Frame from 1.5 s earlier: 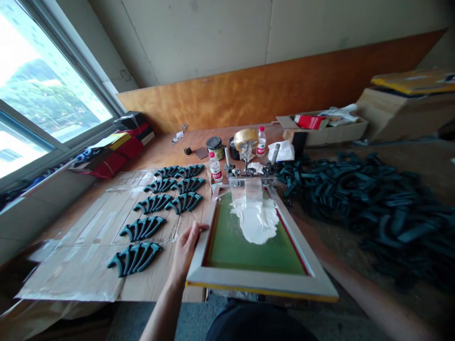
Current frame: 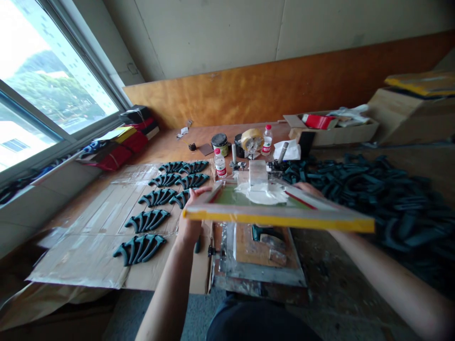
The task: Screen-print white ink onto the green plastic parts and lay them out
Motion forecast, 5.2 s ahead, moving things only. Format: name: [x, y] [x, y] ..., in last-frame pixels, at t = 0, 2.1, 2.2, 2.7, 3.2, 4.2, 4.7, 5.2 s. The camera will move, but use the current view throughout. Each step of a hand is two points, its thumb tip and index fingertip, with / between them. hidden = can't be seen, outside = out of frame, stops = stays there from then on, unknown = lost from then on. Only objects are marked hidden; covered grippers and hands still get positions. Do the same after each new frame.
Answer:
screen-printing frame with green mesh: [262, 201] hidden [254, 237] [255, 237] [264, 191] [264, 167] [264, 167] [255, 238]
small ink-covered squeegee: [258, 174] [254, 212] [259, 235] [266, 242] [258, 164] stops
curved green plastic part: [266, 233] [266, 233] [266, 233] [266, 233] [266, 233] hidden hidden [182, 246]
curved green plastic part: hidden hidden hidden hidden hidden [299, 203] [262, 233] hidden
right hand: [286, 192]/[285, 193] [263, 219]/[259, 221] [268, 232]/[262, 236] [267, 239]/[260, 236] [283, 202]/[285, 202] [303, 202]/[301, 201] [275, 238]/[260, 232] [290, 203]/[284, 199]

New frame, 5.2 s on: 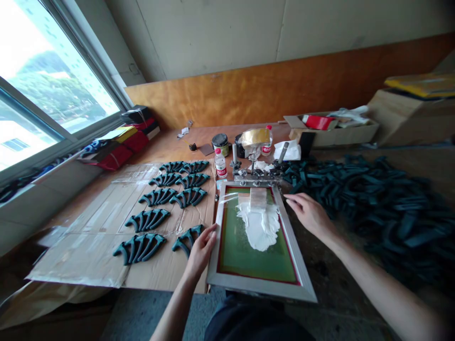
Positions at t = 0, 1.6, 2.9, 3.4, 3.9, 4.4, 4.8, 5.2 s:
screen-printing frame with green mesh: [256, 237] [265, 175] [263, 168] stops
clear solvent bottle with red cap: [220, 164] [220, 164] [220, 164] [220, 162] [228, 190] [245, 254] [254, 267] [210, 256]
white wiping tissue: hidden [287, 173] [274, 233] [282, 243] [291, 254] [278, 254] [286, 260] [257, 226]
left hand: [216, 232]/[218, 227] [209, 190]/[205, 188] [222, 190]/[222, 193] [226, 167]/[221, 163] unknown
right hand: [291, 202]/[284, 198] [287, 172]/[287, 175] [276, 228]/[276, 227] unknown

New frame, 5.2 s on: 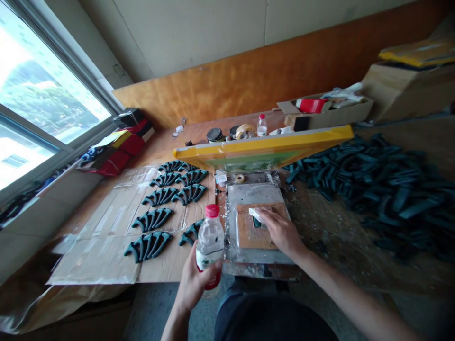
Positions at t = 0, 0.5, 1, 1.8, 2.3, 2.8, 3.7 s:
clear solvent bottle with red cap: [210, 246] [197, 241] [193, 236] [184, 179] [202, 167] [218, 156] hidden
white wiping tissue: [256, 214] [263, 231] [258, 229] [278, 226] [314, 260] [321, 258] [342, 246]
curved green plastic part: [258, 222] [258, 222] [258, 222] [258, 222] [258, 222] [258, 222] [238, 221]
left hand: [220, 260]/[215, 244] [206, 251]/[201, 242] [204, 246]/[198, 238] [191, 183]/[187, 179] unknown
right hand: [268, 221]/[257, 212] [267, 237]/[252, 230] [262, 239]/[250, 234] [279, 220]/[277, 221] [317, 248]/[317, 251] [325, 247]/[321, 248] [346, 237]/[339, 239]

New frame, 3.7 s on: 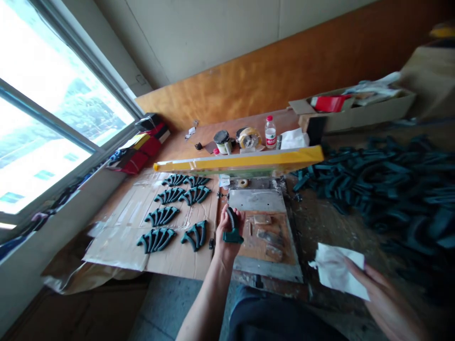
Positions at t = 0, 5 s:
white wiping tissue: [341, 269] [279, 154]
curved green plastic part: [232, 227] [320, 181]
left hand: [228, 211]/[229, 206] [321, 181]/[326, 193]
right hand: [344, 259]/[340, 259] [326, 189]/[325, 189]

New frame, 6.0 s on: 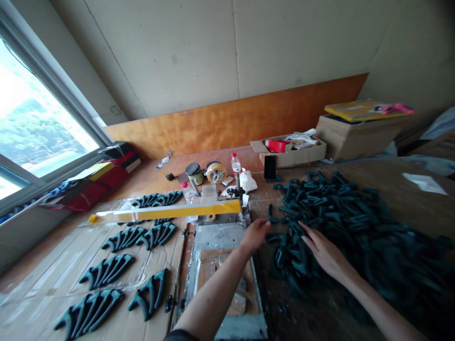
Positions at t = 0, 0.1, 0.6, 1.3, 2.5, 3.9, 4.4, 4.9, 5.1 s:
screen-printing frame with green mesh: [186, 211] [186, 211] [186, 211] [206, 282] [218, 275] [225, 191] [225, 191] [219, 272] [223, 273]
small ink-covered squeegee: [209, 193] [209, 193] [209, 193] [209, 193] [205, 300] hidden hidden [205, 227] [206, 241]
curved green plastic part: hidden [286, 241] [216, 271] hidden hidden [115, 326] [116, 322] [117, 317] [117, 317]
curved green plastic part: hidden hidden hidden hidden hidden [291, 285] [226, 272] hidden hidden
left hand: [269, 223]/[269, 223] [255, 233]/[257, 236] [150, 266]/[158, 264] [160, 281]/[170, 270] [174, 284]/[178, 272] [130, 307]/[136, 321] unknown
right hand: [302, 237]/[295, 224] [289, 248]/[281, 233] [224, 274]/[213, 271] [229, 235]/[228, 218] [221, 288]/[213, 288] [289, 287]/[289, 291] [236, 275]/[227, 267] unknown

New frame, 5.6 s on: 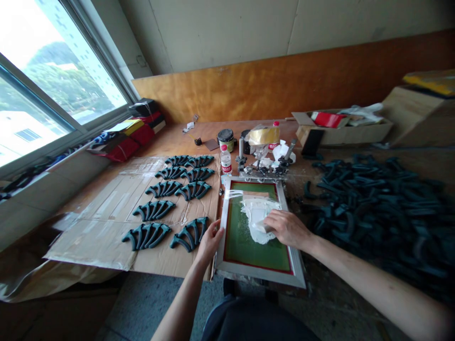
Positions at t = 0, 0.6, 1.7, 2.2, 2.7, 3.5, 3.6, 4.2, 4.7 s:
screen-printing frame with green mesh: [257, 228] [267, 216] [279, 159] [279, 159] [279, 159] [279, 159] [274, 178] [258, 226] [258, 228]
small ink-covered squeegee: [263, 225] [266, 177] [266, 177] [266, 177] [266, 177] [266, 177] [266, 177] [265, 218] [267, 241]
curved green plastic part: [187, 235] [187, 235] [187, 235] [188, 234] [194, 218] [184, 210] stops
curved green plastic part: [179, 242] [179, 242] [179, 242] [180, 241] [185, 219] [179, 211] stops
curved green plastic part: hidden hidden [167, 260] [172, 252] [176, 224] [173, 213] stops
curved green plastic part: hidden hidden hidden [298, 209] [263, 225] [266, 225] [270, 226] hidden hidden
curved green plastic part: [203, 227] [203, 227] [203, 227] [203, 229] [211, 217] [206, 213] [205, 213] [201, 210] [201, 210]
curved green plastic part: [195, 230] [195, 230] [195, 230] [195, 230] [203, 218] [190, 210] stops
left hand: [224, 228]/[221, 222] [210, 196]/[220, 200] [172, 248]/[181, 261] [200, 241]/[189, 235] [208, 230]/[202, 221] [200, 162]/[220, 161] [199, 172]/[220, 175] [223, 228]/[220, 218] [223, 227]/[220, 219]
right hand: [272, 231]/[269, 235] [282, 170]/[282, 158] unknown

